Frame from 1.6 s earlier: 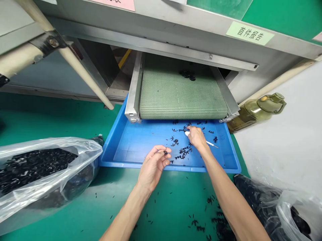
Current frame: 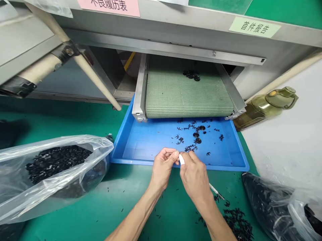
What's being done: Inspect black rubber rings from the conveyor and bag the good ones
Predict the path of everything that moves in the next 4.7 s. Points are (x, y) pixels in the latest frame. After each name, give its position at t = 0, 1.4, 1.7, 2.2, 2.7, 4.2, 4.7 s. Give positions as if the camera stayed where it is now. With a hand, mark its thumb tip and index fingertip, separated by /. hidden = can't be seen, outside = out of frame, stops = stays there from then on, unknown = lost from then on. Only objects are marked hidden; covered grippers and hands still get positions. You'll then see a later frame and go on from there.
white trimming knife: (213, 189) hidden hidden (224, 173) (219, 172) hidden (201, 176)
left hand: (179, 152)/(177, 153) (166, 144)/(166, 143) (172, 146)/(174, 147) (170, 152)/(172, 150) (173, 153)/(174, 151) (185, 155)/(188, 151) (179, 156)/(182, 152)
right hand: (185, 161)/(178, 162) (187, 137)/(181, 137) (182, 150)/(169, 150) (191, 159)/(182, 157) (184, 160)/(181, 163) (192, 159)/(187, 158) (205, 155)/(194, 150)

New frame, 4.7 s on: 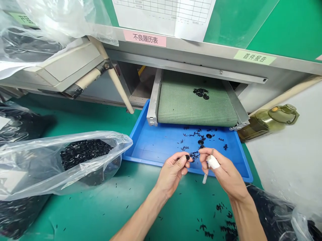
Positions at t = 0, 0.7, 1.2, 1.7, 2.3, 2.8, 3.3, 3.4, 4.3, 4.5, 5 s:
white trimming knife: (205, 177) (227, 170) hidden hidden hidden hidden (228, 169) (228, 168) (229, 167) (223, 188) (224, 146)
small black rubber ring: (188, 157) (187, 160) (187, 159) (178, 153) hidden hidden hidden hidden hidden hidden hidden
small black rubber ring: hidden hidden hidden hidden hidden (185, 154) (187, 158) (187, 158) (189, 159) (188, 154) (178, 148)
handful of black rubber rings: hidden hidden hidden (176, 160) (173, 153) (175, 156) (176, 159) (176, 159) (177, 160) (178, 156) (176, 156)
left hand: (187, 157)/(189, 155) (187, 158)/(190, 159) (186, 158)/(189, 158) (178, 152)/(180, 150) (174, 144)/(178, 143) (184, 154)/(187, 152) (186, 157)/(188, 155) (187, 158)/(188, 156) (189, 158)/(190, 159) (188, 154)/(188, 154) (178, 147)/(178, 147)
right hand: (210, 158)/(200, 153) (202, 165)/(192, 165) (190, 164)/(185, 167) (219, 117)/(213, 115) (203, 115)/(196, 114) (194, 159)/(180, 151) (202, 164)/(189, 157) (201, 162)/(189, 157) (198, 163)/(190, 160) (194, 162)/(187, 160) (203, 137)/(195, 133)

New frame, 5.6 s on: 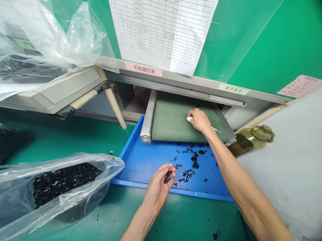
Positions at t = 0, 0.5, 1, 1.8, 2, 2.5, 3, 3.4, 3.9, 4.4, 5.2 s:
white trimming knife: (215, 129) hidden hidden (217, 206) (213, 219) (205, 210) (198, 201) (193, 195) hidden hidden (217, 207)
small black rubber ring: hidden (177, 173) (175, 178) (176, 180) (175, 177) (171, 172) hidden hidden hidden hidden hidden
small black rubber ring: hidden hidden hidden hidden hidden hidden hidden (177, 175) (177, 179) (174, 181) (174, 182)
handful of black rubber rings: (168, 177) (173, 187) (164, 183) (164, 183) (164, 183) (168, 182) (166, 178) (165, 183) (165, 186) hidden hidden
left hand: (169, 168)/(171, 166) (177, 172)/(181, 171) (175, 177)/(178, 175) (177, 178)/(179, 176) (175, 177)/(177, 176) (172, 171)/(173, 166) (169, 169)/(170, 168) (177, 174)/(179, 170) (176, 179)/(178, 175) (173, 180)/(177, 178) (173, 181)/(174, 185)
right hand: (193, 118)/(189, 118) (182, 174)/(179, 174) (194, 185)/(184, 172) (186, 187)/(179, 184) (181, 184)/(175, 186) (203, 143)/(197, 138) (197, 120)/(192, 120) (177, 175)/(179, 174) (190, 186)/(184, 178) (191, 190)/(182, 184) (184, 191)/(175, 187)

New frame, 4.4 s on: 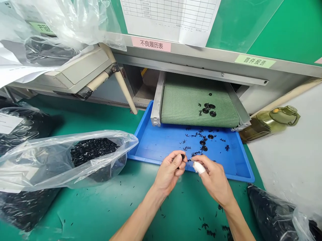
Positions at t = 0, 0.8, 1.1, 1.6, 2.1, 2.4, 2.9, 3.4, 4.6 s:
handful of black rubber rings: hidden hidden hidden (173, 156) (177, 155) (177, 160) (178, 170) (181, 170) (180, 164)
left hand: (182, 155)/(185, 154) (181, 156)/(183, 160) (183, 155)/(183, 157) (177, 150)/(176, 149) (178, 144)/(183, 146) (186, 154)/(187, 160) (185, 157)/(187, 161) (187, 158)/(190, 161) (184, 157)/(185, 158)
right hand: (198, 165)/(190, 160) (191, 166)/(183, 162) (186, 158)/(180, 161) (226, 106)/(219, 102) (206, 116)/(198, 114) (196, 160)/(179, 156) (198, 167)/(188, 162) (197, 166)/(190, 164) (213, 152)/(205, 144)

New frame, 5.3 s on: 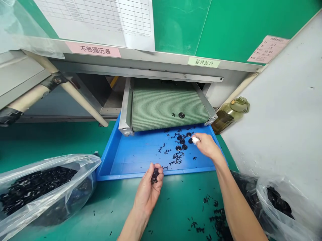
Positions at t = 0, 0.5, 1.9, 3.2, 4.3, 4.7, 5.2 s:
handful of black rubber rings: (154, 176) (144, 191) hidden hidden hidden hidden hidden
large black rubber disc: (191, 141) (192, 181) (179, 198) (170, 198) (174, 186) (175, 200) (172, 197)
left hand: (153, 166)/(158, 167) (137, 183)/(146, 173) (111, 222)/(118, 209) (166, 194)/(169, 193) (174, 183)/(177, 187) (174, 195)/(174, 204) (170, 188)/(171, 196)
right hand: (198, 140)/(193, 142) (200, 182)/(190, 173) (186, 200)/(180, 198) (170, 191)/(166, 194) (179, 183)/(173, 181) (177, 193)/(174, 197) (189, 149)/(183, 146)

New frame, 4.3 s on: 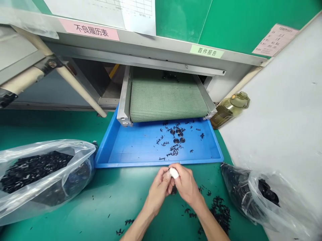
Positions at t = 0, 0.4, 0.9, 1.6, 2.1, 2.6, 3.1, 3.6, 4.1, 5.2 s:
large black rubber disc: (170, 175) (171, 187) (167, 183) (171, 194) (172, 191) (171, 191) (170, 191) (169, 192) hidden hidden
large black rubber disc: (182, 140) (182, 140) (183, 139) (168, 179) (166, 182) (168, 184) (169, 187) (171, 189) hidden hidden
large black rubber disc: (176, 141) (176, 141) (176, 141) (176, 141) (176, 141) (176, 141) (187, 155) (175, 177) (169, 178) hidden
large black rubber disc: hidden hidden hidden hidden hidden hidden hidden (177, 136) (177, 136) (168, 158)
left hand: (170, 172)/(173, 175) (170, 182)/(169, 190) (166, 175)/(167, 183) (167, 178)/(170, 182) (165, 178)/(169, 184) (177, 199)/(179, 196) (171, 192)/(172, 189) (172, 176)/(175, 178) (166, 172)/(168, 181) (166, 152)/(170, 152)
right hand: (175, 172)/(170, 170) (172, 181)/(170, 184) (187, 142)/(181, 139) (175, 178)/(170, 176) (174, 176)/(171, 179) (180, 143)/(175, 141) (186, 155)/(184, 156) (178, 177)/(173, 173) (173, 175)/(169, 177) (169, 155)/(166, 154)

